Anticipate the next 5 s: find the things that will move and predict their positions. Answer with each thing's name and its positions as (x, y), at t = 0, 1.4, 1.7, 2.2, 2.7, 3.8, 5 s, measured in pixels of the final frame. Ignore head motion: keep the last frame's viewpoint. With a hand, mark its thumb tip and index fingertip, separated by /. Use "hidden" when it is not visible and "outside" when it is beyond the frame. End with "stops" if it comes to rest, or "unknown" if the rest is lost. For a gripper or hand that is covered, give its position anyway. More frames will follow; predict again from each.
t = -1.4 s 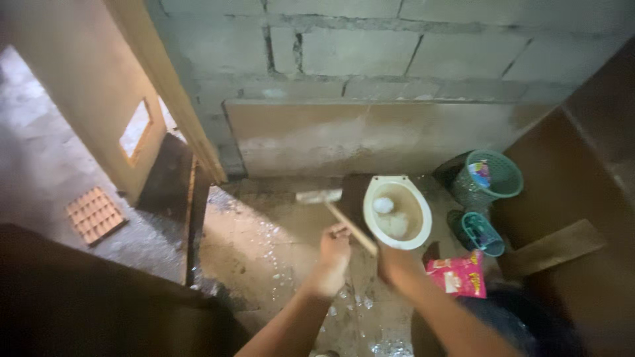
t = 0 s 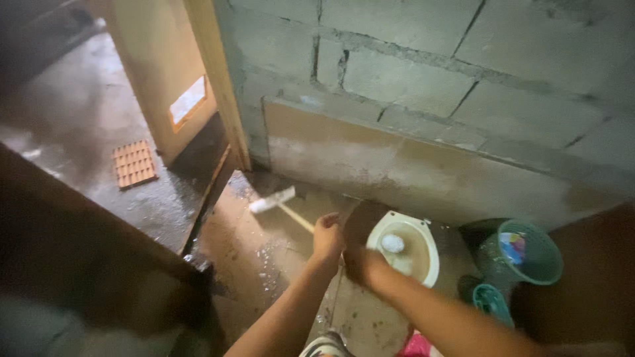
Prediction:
long-handled white floor brush: (304, 223) (285, 281) outside outside outside outside (365, 239)
left hand: (337, 229)/(337, 218) (339, 354)/(345, 349) outside outside outside outside (381, 279)/(385, 275)
right hand: (353, 275)/(352, 268) (329, 327)/(318, 353) outside outside outside outside (378, 250)/(374, 266)

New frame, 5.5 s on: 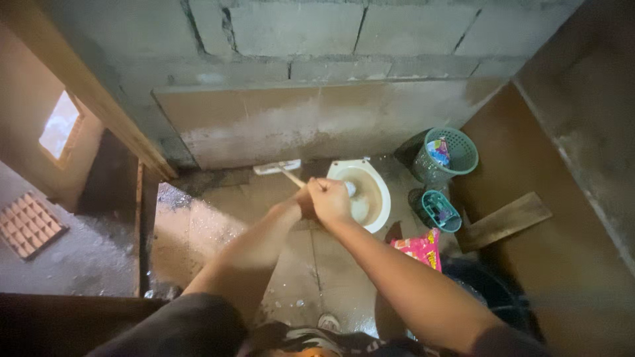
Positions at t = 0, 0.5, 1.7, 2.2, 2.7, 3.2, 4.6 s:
long-handled white floor brush: (296, 179) (297, 180) (297, 205) (364, 232) (441, 217) (454, 222) (525, 232)
left hand: (328, 206)/(331, 201) (328, 208)/(332, 201) (341, 208)/(343, 201) (401, 216)/(404, 211) (471, 203)/(469, 204) (478, 229)/(487, 232) (463, 224)/(474, 232)
right hand: (309, 179)/(317, 198) (310, 185)/(315, 198) (334, 193)/(331, 206) (554, 212)/(549, 218) outside outside outside

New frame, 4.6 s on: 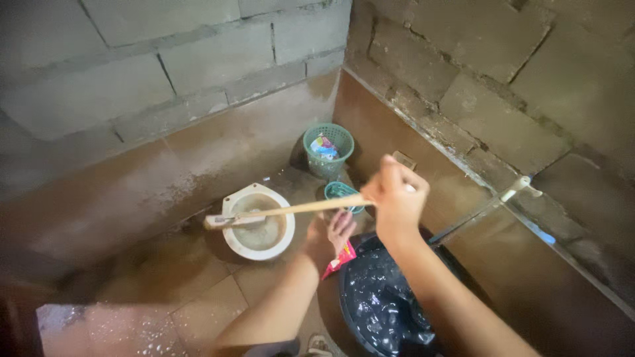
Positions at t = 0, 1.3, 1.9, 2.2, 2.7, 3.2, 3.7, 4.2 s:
long-handled white floor brush: (303, 207) (280, 195) (277, 195) (276, 191) (281, 203) (274, 200) (267, 198) (290, 209)
left hand: (316, 209)/(333, 210) (288, 197)/(288, 194) (286, 196)/(285, 194) (285, 195)/(287, 193) (285, 201)/(287, 198) (282, 197)/(285, 196) (278, 199)/(281, 197) (302, 209)/(306, 206)
right hand: (388, 157)/(384, 187) (314, 182)/(315, 214) (309, 177)/(315, 210) (309, 177)/(313, 209) (318, 184)/(321, 219) (317, 184)/(322, 218) (311, 184)/(318, 217) (347, 178)/(353, 215)

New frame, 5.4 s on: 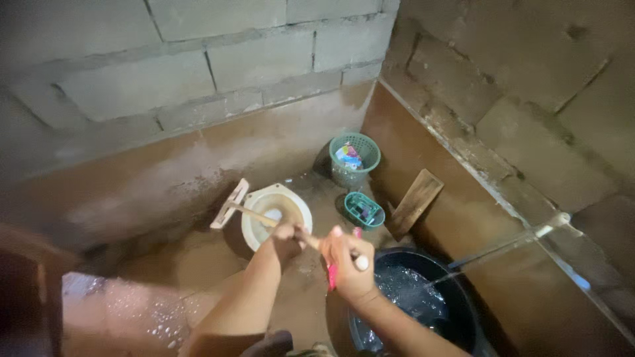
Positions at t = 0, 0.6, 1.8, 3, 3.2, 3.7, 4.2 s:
long-handled white floor brush: (282, 227) (302, 228) (326, 241) (309, 226) (283, 227) (227, 284) (206, 266)
left hand: (294, 222)/(300, 223) (320, 224)/(327, 226) (336, 233)/(347, 237) (324, 215)/(325, 219) (292, 216)/(295, 216) (255, 255)/(265, 257) (241, 289)/(254, 288)
right hand: (336, 230)/(331, 252) (392, 222)/(386, 256) (436, 222)/(435, 263) (388, 205)/(390, 244) (340, 206)/(342, 243) (219, 289)/(227, 299) (200, 259)/(199, 275)

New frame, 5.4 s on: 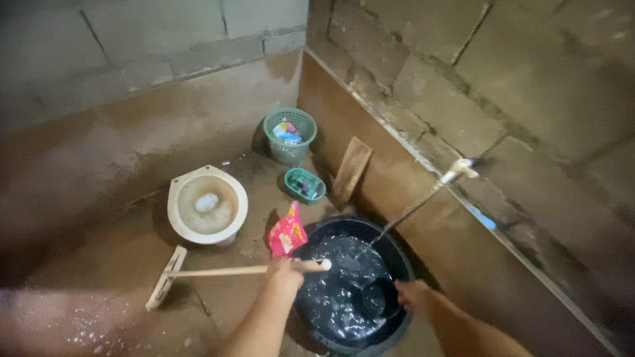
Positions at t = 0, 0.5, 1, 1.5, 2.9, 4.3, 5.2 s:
long-handled white floor brush: (243, 270) (230, 259) (226, 263) (225, 269) (118, 343) (163, 307) (230, 266)
black plastic water dipper: (379, 298) (377, 291) (363, 264) (335, 262) (292, 251) (310, 191) (378, 279)
left hand: (299, 251)/(305, 254) (265, 247)/(269, 247) (266, 255)/(269, 253) (259, 265)/(259, 265) (153, 344)/(165, 348) (188, 311)/(196, 313) (264, 271)/(265, 270)
right hand: (397, 282)/(399, 295) (347, 278)/(349, 295) (365, 290)/(361, 273) (324, 273)/(331, 273) (252, 251)/(253, 254) (274, 216)/(276, 223) (361, 290)/(363, 296)

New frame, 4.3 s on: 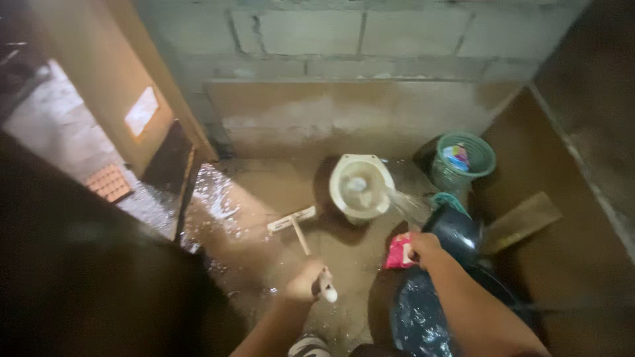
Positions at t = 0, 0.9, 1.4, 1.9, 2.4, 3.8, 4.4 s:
long-handled white floor brush: (306, 248) (346, 247) (340, 248) (324, 238) (317, 242) (362, 253) (354, 247)
black plastic water dipper: (453, 231) (467, 356) (428, 307) (405, 202) (424, 280) (496, 344) (432, 338)
left hand: (319, 262)/(322, 267) (369, 270)/(369, 269) (362, 275)/(359, 271) (340, 255)/(342, 259) (334, 247)/(341, 254) (389, 261)/(392, 262) (382, 260)/(387, 263)
right hand: (407, 232)/(405, 239) (441, 351)/outside (433, 336)/(432, 342) (391, 214)/(393, 216) (439, 271)/(439, 273) (517, 355)/outside (446, 343)/(444, 348)

